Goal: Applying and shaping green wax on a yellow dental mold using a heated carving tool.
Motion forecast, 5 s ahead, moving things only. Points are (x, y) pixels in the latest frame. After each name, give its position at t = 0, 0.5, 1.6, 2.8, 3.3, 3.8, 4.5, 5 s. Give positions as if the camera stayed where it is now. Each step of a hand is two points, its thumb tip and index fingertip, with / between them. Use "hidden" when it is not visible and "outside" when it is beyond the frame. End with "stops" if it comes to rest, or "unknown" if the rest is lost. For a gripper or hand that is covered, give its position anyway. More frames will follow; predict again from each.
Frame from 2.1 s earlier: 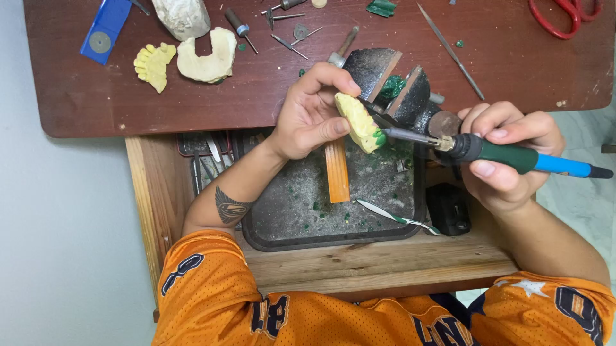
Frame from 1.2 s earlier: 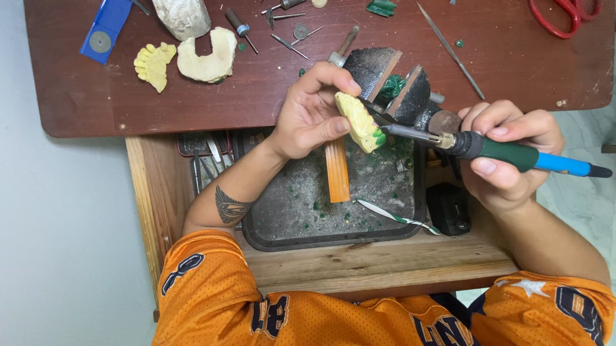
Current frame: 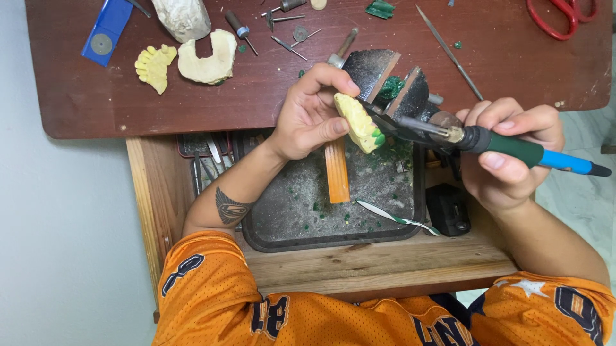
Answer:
green and blue soldering iron: (504, 146) (507, 129) (503, 127) (499, 151) stops
right hand: (485, 158)/(511, 132) (493, 137)/(513, 115) (485, 137)/(510, 115) (478, 164)/(501, 138) stops

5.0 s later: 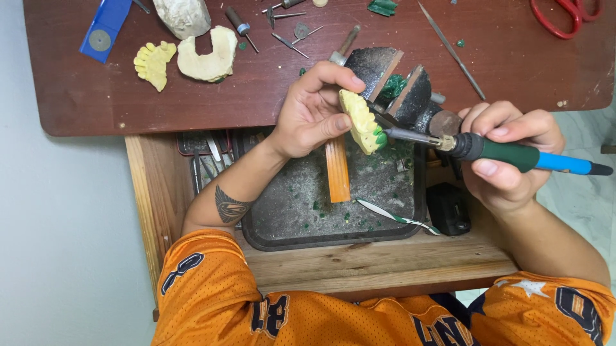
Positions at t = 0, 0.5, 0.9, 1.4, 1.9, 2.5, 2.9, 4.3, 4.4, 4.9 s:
green and blue soldering iron: (501, 152) (500, 152) (502, 153) (506, 149) (513, 125) (510, 127) (510, 127) (507, 146) (503, 148) (501, 151)
right hand: (480, 167)/(504, 141) (479, 166)/(503, 140) (482, 166)/(506, 140) (487, 162)/(511, 136) (504, 132)/(526, 110) (494, 135)/(518, 112) (494, 135)/(518, 113) (487, 160)/(511, 133) (484, 160)/(507, 136) (479, 166)/(504, 139)

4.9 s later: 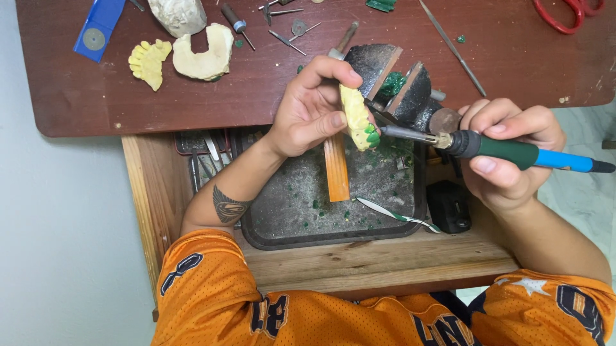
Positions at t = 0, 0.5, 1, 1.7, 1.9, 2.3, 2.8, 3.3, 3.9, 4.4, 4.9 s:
yellow dental mold with green wax: (358, 117) (358, 118) (358, 118) (357, 118) (358, 117) (358, 117) (345, 115) (354, 124) (339, 140) (341, 120) (358, 132)
green and blue soldering iron: (500, 150) (499, 149) (499, 149) (499, 149) (497, 149) (499, 149) (507, 136) (512, 127) (514, 127) (512, 128) (504, 126)
left hand: (345, 121)/(351, 77) (345, 120)/(350, 79) (344, 122)/(349, 79) (345, 121)/(349, 79) (344, 122)/(350, 78) (346, 120)/(351, 77) (330, 111)/(345, 72) (332, 182)/(358, 93) (300, 123)/(339, 116) (305, 96)/(341, 85) (353, 155)/(337, 108)
right hand: (478, 165)/(503, 137) (480, 163)/(502, 137) (479, 164)/(502, 138) (479, 163)/(503, 137) (477, 165)/(502, 137) (480, 162)/(504, 136) (495, 148)/(515, 119) (503, 136)/(524, 112) (504, 136)/(523, 112) (499, 134)/(521, 112) (484, 135)/(511, 113)

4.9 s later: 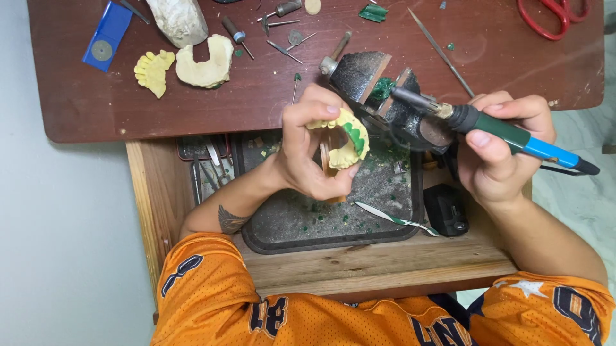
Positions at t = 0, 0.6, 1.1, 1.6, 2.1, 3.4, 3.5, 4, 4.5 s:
yellow dental mold with green wax: (351, 137) (360, 136) (355, 133) (356, 125) stops
green and blue soldering iron: (495, 129) (491, 130) (489, 129) (490, 129) (490, 128) (481, 154) stops
left hand: (349, 160)/(330, 115) (367, 162)/(345, 115) (366, 158)/(342, 111) (368, 146)/(341, 104) stops
right hand: (475, 138)/(501, 116) (467, 140)/(495, 117) (467, 139)/(493, 117) (470, 139)/(495, 117) (471, 138)/(497, 116) (458, 165)/(482, 140) (457, 166)/(482, 141) (458, 165)/(481, 141) (461, 166)/(486, 141)

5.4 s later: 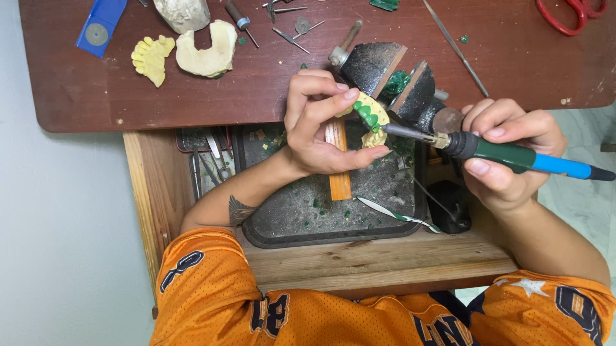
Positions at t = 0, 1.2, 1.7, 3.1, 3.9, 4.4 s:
yellow dental mold with green wax: (371, 116) (369, 117) (366, 120) (362, 138) (367, 134) (368, 135)
green and blue soldering iron: (499, 154) (497, 154) (512, 138) (506, 128) (507, 128) (502, 152)
left hand: (382, 141)/(354, 96) (383, 140)/(353, 97) (378, 144)/(351, 97) (352, 162)/(343, 139) (350, 152)/(339, 136) (350, 148)/(338, 136)
right hand: (471, 164)/(500, 139) (470, 165)/(500, 140) (502, 150)/(521, 120) (484, 137)/(511, 115) (485, 136)/(511, 113) (477, 165)/(502, 138)

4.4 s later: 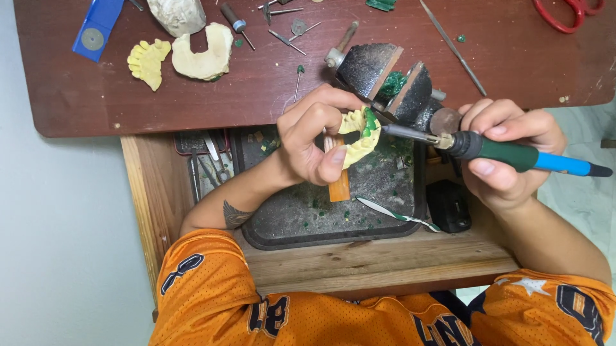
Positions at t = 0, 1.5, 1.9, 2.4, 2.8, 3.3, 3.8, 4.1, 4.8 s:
yellow dental mold with green wax: (365, 136) (364, 136) (364, 136) (364, 136) (364, 137) (364, 137) (364, 136) (364, 142) (362, 158)
green and blue soldering iron: (500, 152) (493, 157) (492, 159) (490, 156) (494, 155) (493, 156) (493, 157) (502, 150) (514, 135)
left hand: (347, 149)/(335, 136) (348, 153)/(336, 136) (348, 151)/(336, 137) (348, 151)/(336, 134) (347, 150)/(337, 135) (348, 151)/(338, 134) (347, 150)/(336, 137) (343, 154)/(338, 138) (327, 145)/(332, 158)
right hand: (475, 165)/(500, 138) (465, 168)/(490, 144) (465, 169)/(490, 145) (464, 168)/(488, 144) (465, 167)/(492, 142) (466, 170)/(491, 144) (466, 169)/(490, 145) (482, 163)/(504, 137) (510, 145)/(521, 118)

